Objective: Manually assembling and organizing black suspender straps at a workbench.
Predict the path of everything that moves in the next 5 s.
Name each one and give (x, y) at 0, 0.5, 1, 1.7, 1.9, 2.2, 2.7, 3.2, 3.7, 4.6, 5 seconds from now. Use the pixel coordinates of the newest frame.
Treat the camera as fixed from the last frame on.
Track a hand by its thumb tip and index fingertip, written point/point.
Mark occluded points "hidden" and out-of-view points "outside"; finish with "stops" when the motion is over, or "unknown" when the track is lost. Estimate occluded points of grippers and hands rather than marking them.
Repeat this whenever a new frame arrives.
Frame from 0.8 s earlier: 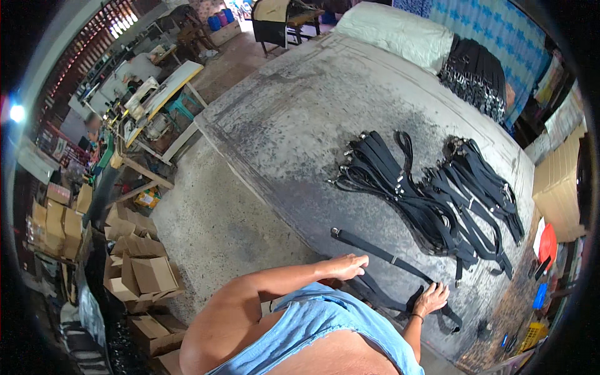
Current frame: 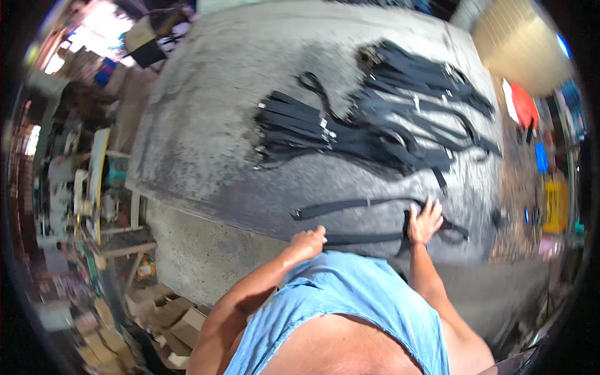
black Y-shaped suspenders with metal clips: (367, 203) (374, 201) (379, 203) (387, 204) (390, 202) (389, 202) (385, 212) (384, 212) (389, 208) (417, 203) (420, 207)
left hand: (324, 239)/(318, 236) (252, 267)/(248, 264) (320, 225)/(313, 220) (327, 208)/(326, 196) (344, 206)/(343, 193) (361, 210)/(364, 196) (363, 218)/(370, 205) (362, 216)/(366, 204) (357, 207)/(359, 193) (363, 184)/(371, 164) (415, 210)/(421, 201)
right hand: (412, 207)/(432, 198) (418, 212)/(437, 204) (428, 216)/(444, 210) (454, 228)/(460, 227) (453, 217)/(458, 213) (391, 203)/(391, 189) (389, 212)/(389, 207) (390, 215)/(385, 206) (386, 215)/(393, 205) (417, 211)/(425, 204) (418, 213)/(426, 206)

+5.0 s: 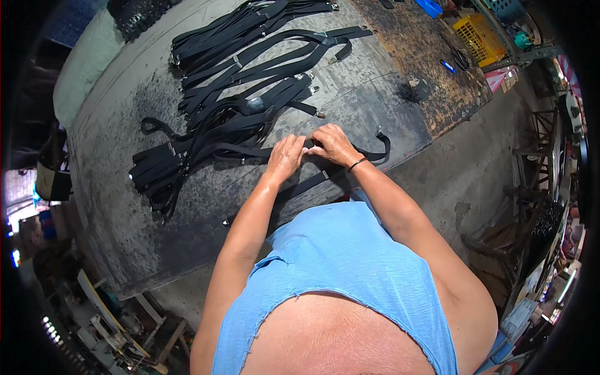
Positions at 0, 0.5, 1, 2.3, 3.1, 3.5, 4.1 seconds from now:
black Y-shaped suspenders with metal clips: (307, 144) (313, 145) (319, 143) (316, 143) (326, 143) stops
left hand: (305, 151)/(304, 139) (306, 152)/(306, 136) (312, 151)/(310, 135) (313, 148)/(308, 140) (314, 149)/(319, 137) stops
right hand: (310, 151)/(314, 138) (328, 148)/(330, 122) (374, 135)/(382, 134) (326, 147)/(324, 137) (382, 122)/(381, 117) (329, 141)/(334, 138) (329, 143)/(334, 139)

